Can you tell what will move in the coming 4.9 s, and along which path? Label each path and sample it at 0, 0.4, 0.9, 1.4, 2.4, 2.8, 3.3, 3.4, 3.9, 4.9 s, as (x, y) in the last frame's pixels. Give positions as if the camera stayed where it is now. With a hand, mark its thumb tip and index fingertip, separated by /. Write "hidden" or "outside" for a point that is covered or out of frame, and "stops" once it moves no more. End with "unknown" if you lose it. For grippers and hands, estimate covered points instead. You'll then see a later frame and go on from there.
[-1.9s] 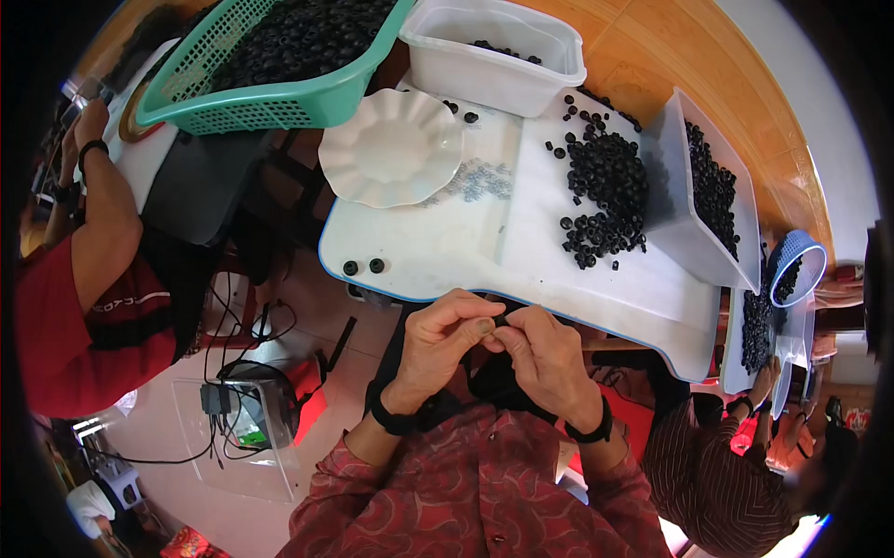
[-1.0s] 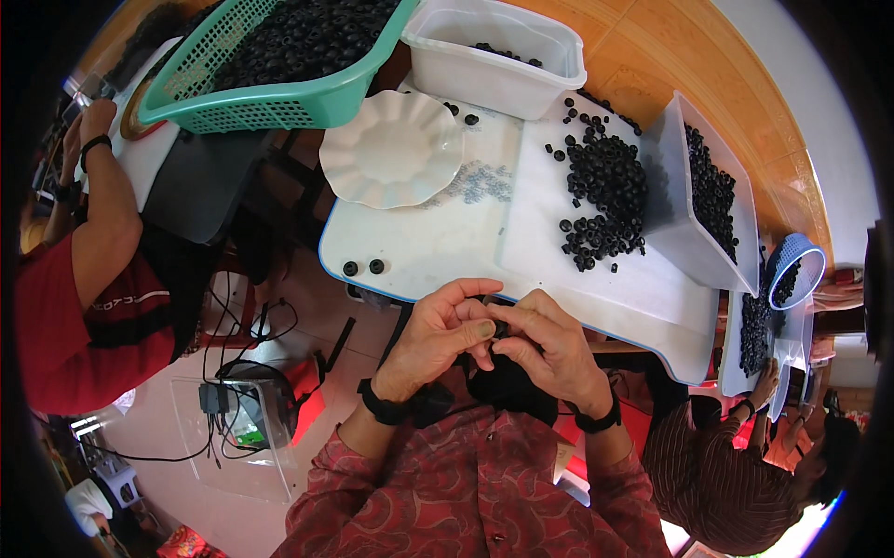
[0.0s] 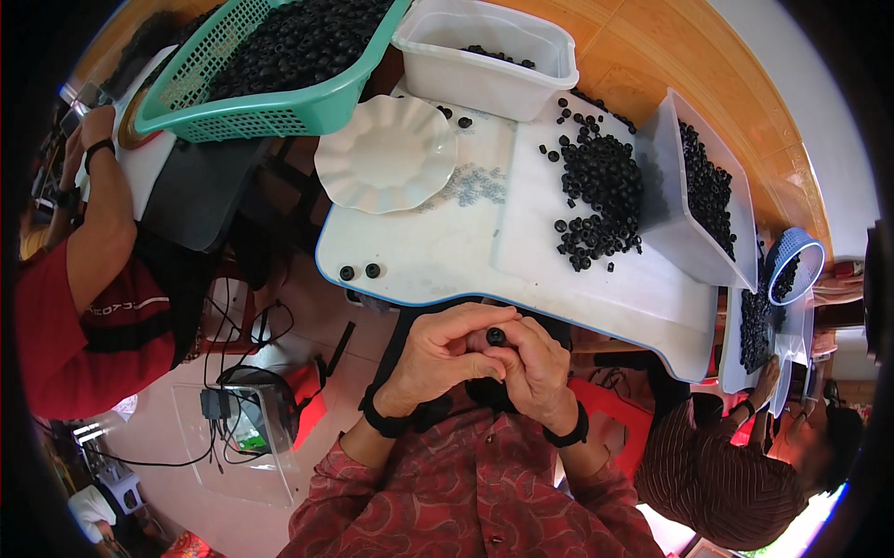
black round plastic cap: (496, 336) (499, 335) (498, 322) (488, 289) hidden hidden hidden hidden hidden hidden
left hand: (503, 372)/(510, 311) (504, 380)/(509, 306) (494, 337)/(498, 295) (482, 278)/(491, 268) (489, 140)/(490, 142) (476, 217)/(484, 200) (449, 236)/(457, 218) (449, 244)/(458, 228) (462, 251)/(461, 247) (542, 239)/(550, 234)
right hand: (489, 348)/(497, 324) (487, 347)/(500, 322) (492, 339)/(504, 307) (517, 325)/(532, 294) (534, 300)/(542, 284) (535, 300)/(544, 285) (535, 301)/(543, 286) (535, 301)/(543, 285) (535, 300)/(543, 286) (551, 300)/(556, 290)

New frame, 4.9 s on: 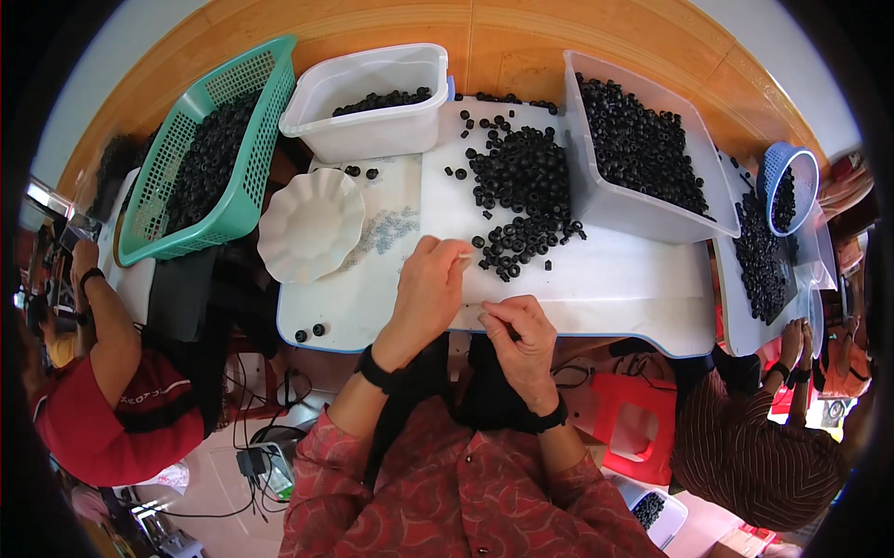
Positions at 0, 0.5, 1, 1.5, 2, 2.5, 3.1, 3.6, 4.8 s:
black round plastic cap: (478, 241) (480, 245) (476, 254) (465, 261) (446, 308) (440, 324) (445, 327) (446, 331) (450, 340)
left hand: (462, 261)/(469, 253) (474, 250)/(478, 238) (467, 258)/(475, 240) (470, 270)/(472, 255) (432, 307)/(448, 293) (430, 327)/(438, 310) (430, 329)/(441, 314) (437, 334)/(444, 318) (441, 340)/(450, 327)
right hand: (488, 316)/(489, 306) (487, 315)/(488, 303) (488, 313)/(490, 302) (489, 313)/(489, 303) (489, 313)/(490, 304) (475, 333)/(473, 319) (461, 339)/(458, 324) (460, 339)/(458, 323) (455, 339)/(460, 337)

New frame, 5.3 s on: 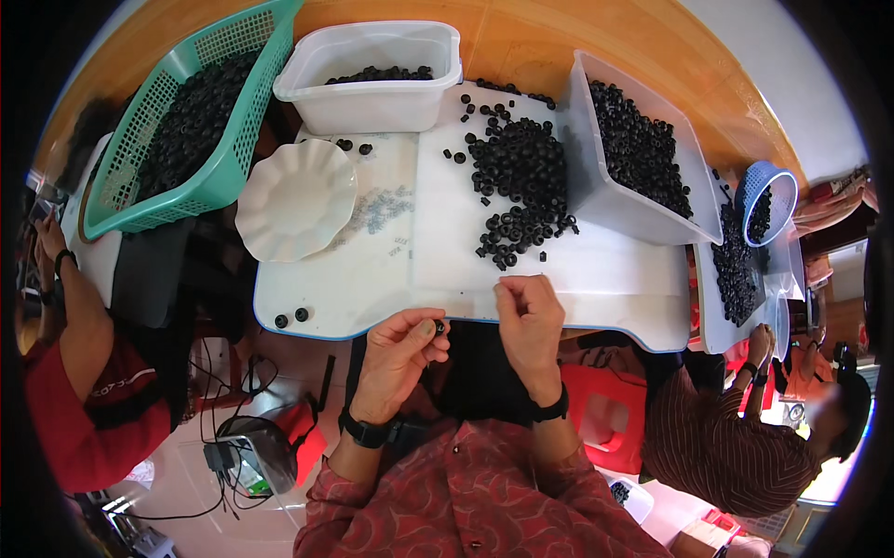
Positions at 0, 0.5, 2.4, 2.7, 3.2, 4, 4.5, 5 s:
right hand: (506, 289)/(508, 285) (521, 277)/(524, 271) (457, 334)/(453, 318) (454, 334)/(450, 319) stops

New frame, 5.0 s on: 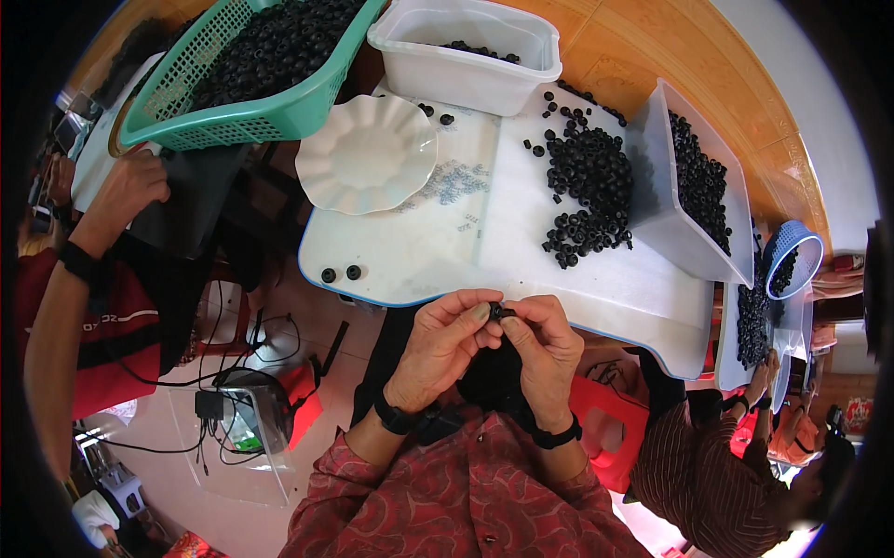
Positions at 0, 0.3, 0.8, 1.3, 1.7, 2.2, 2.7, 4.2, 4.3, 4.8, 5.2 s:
black round plastic cap: (494, 311) (495, 311) (495, 310) (493, 311) (489, 315) (486, 319) (490, 334) stops
left hand: (478, 308)/(496, 294) (480, 310)/(496, 294) (481, 309)/(495, 293) (482, 313)/(492, 292) (477, 312)/(489, 298) (472, 309)/(485, 302) (481, 323)/(491, 304) (474, 324)/(483, 301) (474, 323)/(483, 302) (478, 330)/(485, 309) (483, 338)/(490, 308)
right hand: (508, 321)/(510, 308) (507, 321)/(512, 307) (508, 318)/(511, 307) (509, 318)/(511, 308) (507, 321)/(509, 309) (497, 330)/(501, 317) (492, 348)/(501, 324) (481, 345)/(489, 314) stops

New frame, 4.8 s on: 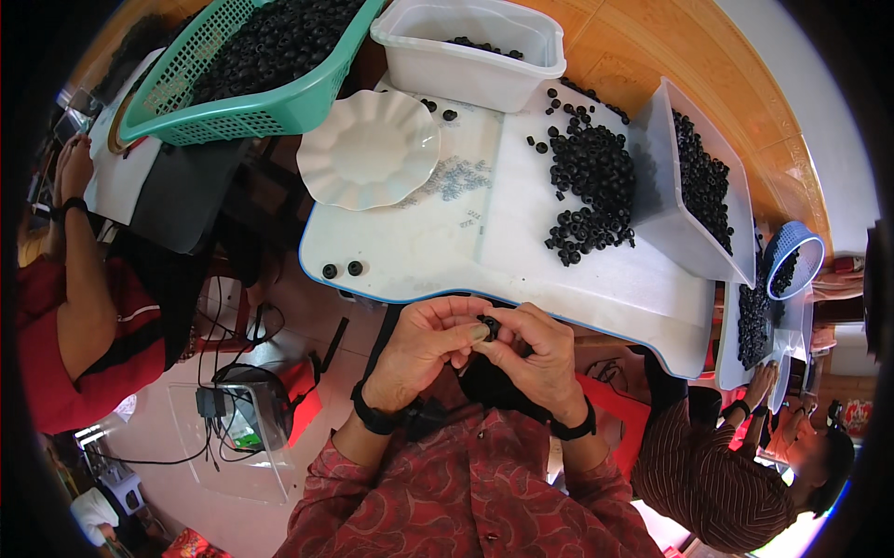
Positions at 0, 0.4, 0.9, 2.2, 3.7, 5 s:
black round plastic cap: (489, 328) (491, 329) (491, 333) (499, 322) (507, 340) (507, 334)
left hand: (480, 327)/(487, 306) (485, 335)/(492, 304) (492, 368)/(500, 302) (486, 330)/(494, 294) (502, 380)/(520, 315) (508, 342)/(517, 326)
right hand: (484, 342)/(491, 311) (484, 347)/(492, 313) (484, 349)/(494, 320) (490, 336)/(501, 304) (492, 356)/(508, 334) (527, 329)/(514, 343)

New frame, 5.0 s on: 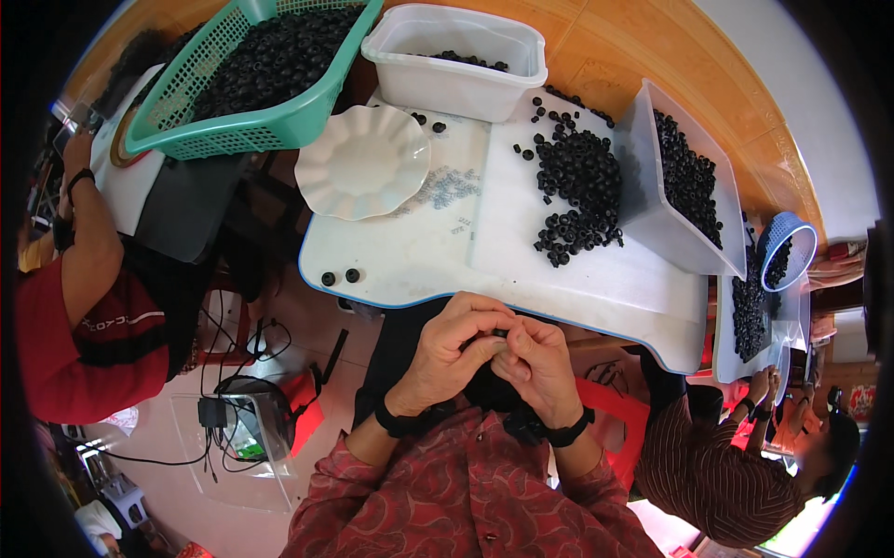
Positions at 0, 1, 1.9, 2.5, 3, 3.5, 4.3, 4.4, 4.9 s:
left hand: (501, 342)/(509, 325) (495, 334)/(506, 320) (488, 329)/(492, 312) (488, 332)/(491, 309) (491, 342)/(490, 316) (492, 343)/(491, 318) (489, 344)/(491, 321) stops
right hand: (519, 328)/(507, 342) (513, 325)/(508, 316) (510, 324)/(504, 310) (506, 320)/(498, 306) (504, 322)/(497, 315) (506, 326)/(501, 319) (503, 332)/(500, 330) (502, 335)/(501, 332) (501, 342)/(502, 336)

